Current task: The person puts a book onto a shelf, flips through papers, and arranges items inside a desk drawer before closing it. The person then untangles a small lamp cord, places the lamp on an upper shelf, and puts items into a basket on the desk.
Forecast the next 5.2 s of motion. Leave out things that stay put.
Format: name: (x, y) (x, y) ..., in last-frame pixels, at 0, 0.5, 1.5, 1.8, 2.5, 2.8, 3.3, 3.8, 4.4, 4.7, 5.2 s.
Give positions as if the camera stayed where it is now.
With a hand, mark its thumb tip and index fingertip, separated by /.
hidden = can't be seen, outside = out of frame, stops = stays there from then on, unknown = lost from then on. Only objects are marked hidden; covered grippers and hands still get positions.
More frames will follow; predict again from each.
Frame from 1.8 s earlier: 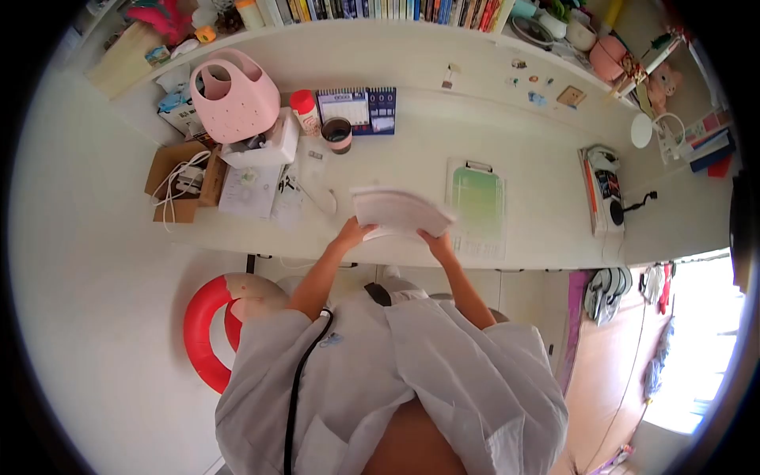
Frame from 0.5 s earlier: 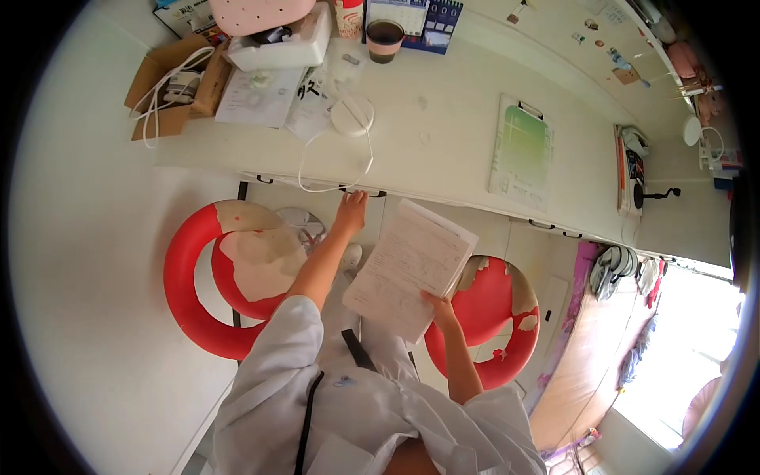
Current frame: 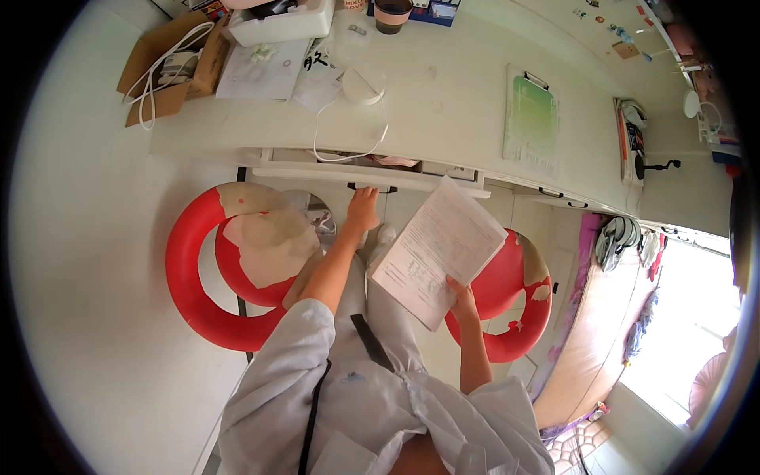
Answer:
stack of written papers: (437, 252) (424, 281) (412, 277) (398, 276) (360, 256) (355, 254) (363, 265) (365, 277) stops
white desk drawer: (370, 173) (370, 201) (356, 223) stops
yellow bag with orange handles: hidden (322, 244) (322, 244) (322, 244) (310, 262) (310, 262) (308, 261) (313, 266) (315, 261) (312, 261) (317, 256)
clear plastic bag with white contents: hidden (364, 180) (351, 206) (369, 188) (336, 181) stops
left hand: (371, 214)/(376, 190) (371, 276)/(369, 257) (336, 193)/(312, 174) (362, 183)/(352, 158) (317, 244)/(320, 227) (322, 258)/(319, 240) (321, 242)/(321, 234) (325, 246)/(317, 239) (311, 229)/(270, 220) (303, 230)/(283, 223) (297, 223)/(301, 233)
right hand: (448, 280)/(448, 269) (441, 304)/(440, 292) (432, 299)/(431, 289) (418, 298)/(417, 287) (381, 275)/(380, 264) (377, 271)/(377, 262) (384, 285)/(382, 274) (387, 295)/(386, 285) stops

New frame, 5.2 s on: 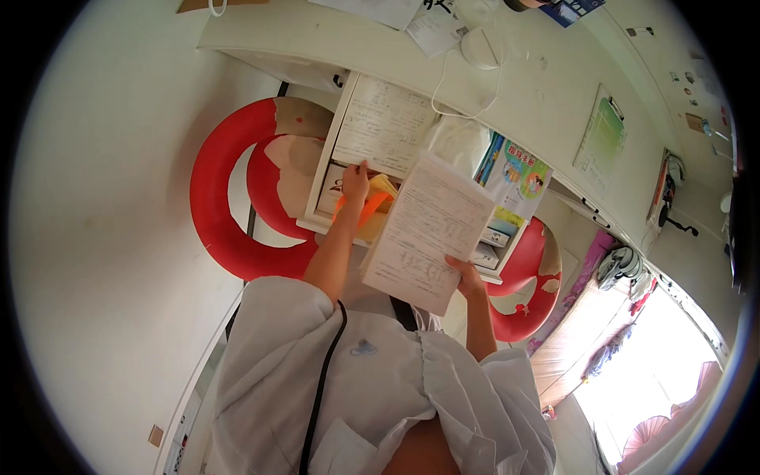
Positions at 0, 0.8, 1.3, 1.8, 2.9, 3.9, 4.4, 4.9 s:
stack of written papers: (427, 233) (417, 218) (383, 166) (376, 137) (388, 133) stops
yellow bag with orange handles: (376, 199) (367, 203) (377, 234) (387, 223) (389, 216) stops
left hand: (363, 161)/(363, 171) (360, 174)/(350, 162) (376, 187)/(369, 177) (375, 187)/(372, 177) (376, 183)/(376, 178) stops
right hand: (449, 258)/(444, 246) (442, 243)/(438, 229) (412, 177)/(405, 172) (405, 143)/(397, 141) (417, 132)/(415, 126) (410, 151)/(404, 148) (409, 157)/(405, 152) (407, 152)/(410, 148)

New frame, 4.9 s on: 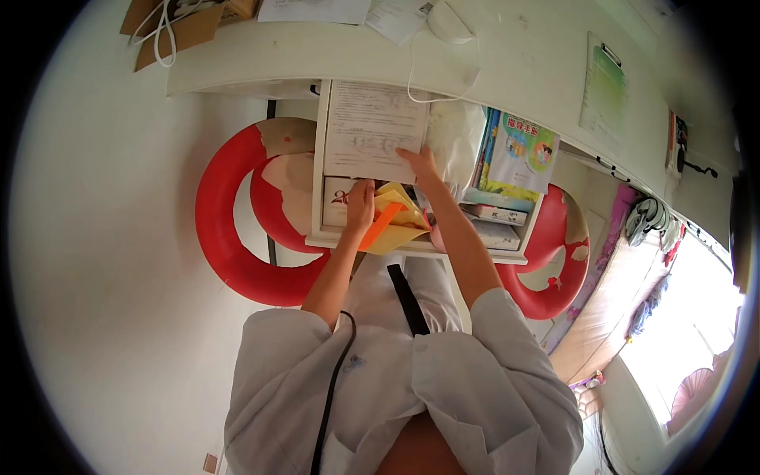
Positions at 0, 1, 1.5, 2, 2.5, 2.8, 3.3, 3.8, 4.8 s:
yellow bag with orange handles: (394, 218) (382, 220) (385, 212) (389, 211) (389, 206) (388, 204) (381, 202) stops
left hand: (373, 184)/(373, 183) (378, 238)/(372, 205) (367, 201)/(359, 195) (362, 205)/(353, 191) (371, 205)/(378, 187) (377, 200)/(385, 184) (393, 231)/(402, 203) (397, 228)/(409, 199) (393, 225)/(410, 198)
right hand: (399, 150)/(402, 144) (407, 219)/(406, 208) (407, 199)/(405, 184) (409, 233)/(412, 229) (394, 215)/(395, 205) (405, 220)/(409, 200) (404, 220)/(400, 201) (441, 249)/(449, 228) (450, 243)/(453, 219)

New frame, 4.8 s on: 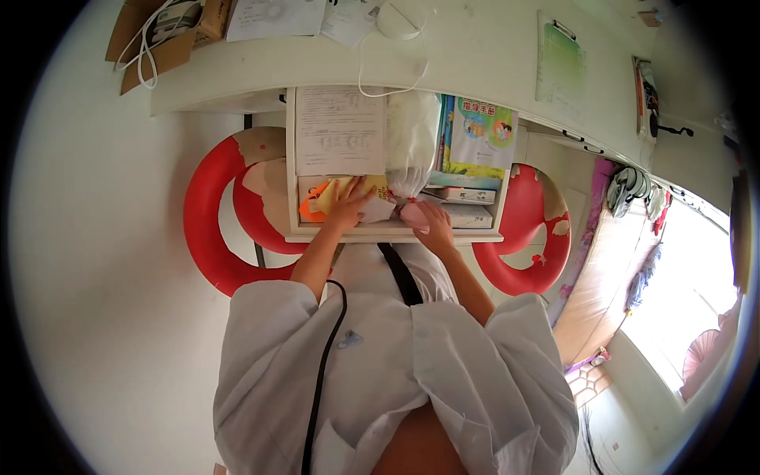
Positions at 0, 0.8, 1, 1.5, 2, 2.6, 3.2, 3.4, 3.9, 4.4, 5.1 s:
white desk drawer: (399, 165) (399, 165) (399, 165) (399, 165) (399, 165) (399, 165) (399, 166) (399, 167) (397, 183) (392, 188) (394, 179)
clear plastic bag with white contents: (412, 141) (412, 141) (412, 141) (412, 141) (412, 141) (412, 141) (412, 141) (412, 141) (412, 141) (405, 157) (405, 144)
right hand: (418, 226)/(418, 204) (426, 201)/(428, 194) (417, 220)/(413, 204) (407, 220)/(400, 200) (420, 219)/(410, 203) (372, 224)/(364, 207) (386, 217)/(371, 200) (391, 215)/(371, 200) (393, 214)/(374, 201) (385, 174)/(388, 144) (388, 188)/(382, 171)

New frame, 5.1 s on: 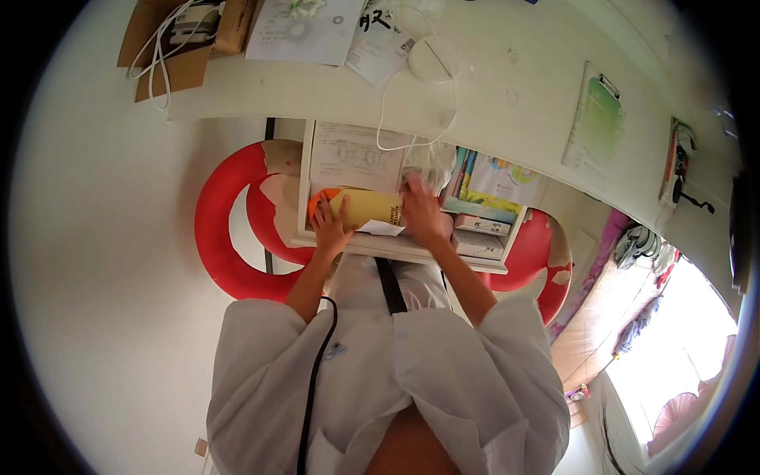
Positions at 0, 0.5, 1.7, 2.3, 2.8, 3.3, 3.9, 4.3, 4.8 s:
white desk drawer: (411, 199) (406, 209) (416, 177) (424, 174) hidden hidden hidden hidden hidden
green and clear clipboard: (595, 122) (595, 122) (595, 122) (595, 122) (595, 122) (595, 122) (578, 117) (607, 94) (609, 91)
left hand: (354, 228)/(346, 196) (331, 231)/(330, 205) (344, 173)/(342, 170) (356, 157)/(363, 166) (352, 152)/(362, 160) (461, 221)/(459, 216) (591, 149)/(585, 149) (632, 126)/(621, 117) (612, 127)/(606, 122)
right hand: (404, 208)/(401, 190) (380, 226)/(376, 208) (486, 203)/(481, 197) (496, 180)/(483, 176) (489, 210)/(484, 202) (546, 216)/(547, 211) (608, 193)/(608, 192) (638, 155)/(637, 154) (632, 159)/(641, 150)

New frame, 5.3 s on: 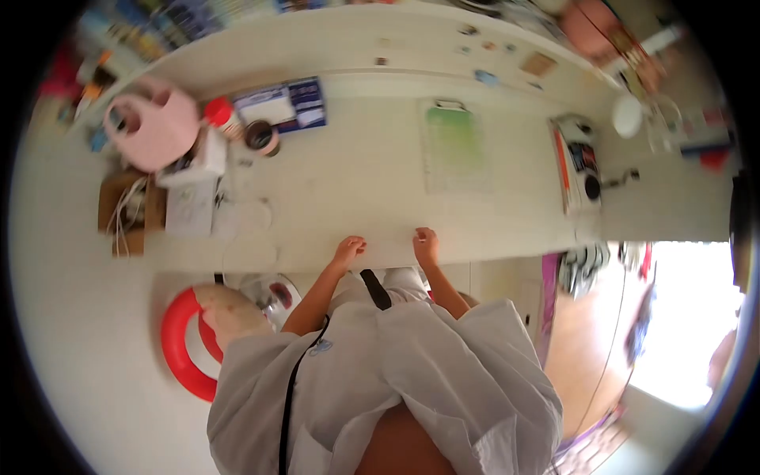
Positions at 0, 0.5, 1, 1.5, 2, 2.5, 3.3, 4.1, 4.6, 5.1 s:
small white lamp with cord: (252, 217) (252, 217) (252, 217) (252, 217) (252, 217) (252, 217) (252, 217) (252, 217) (257, 197) (286, 162)
left hand: (361, 239)/(364, 238) (484, 194)/(482, 187) (493, 175)/(488, 168) (507, 217)/(506, 217) (517, 274)/(519, 271) (515, 304)/(514, 303) (379, 236)/(379, 233) (236, 234)/(224, 228) (225, 218)/(227, 212) (276, 182)/(268, 158)
right hand: (417, 238)/(418, 231) (503, 201)/(505, 201) (493, 168)/(496, 165) (512, 225)/(512, 225) (516, 300)/(514, 303) (536, 282)/(547, 277) (447, 219)/(442, 212) (279, 235)/(280, 198) (271, 200)/(273, 195) (310, 178)/(306, 166)

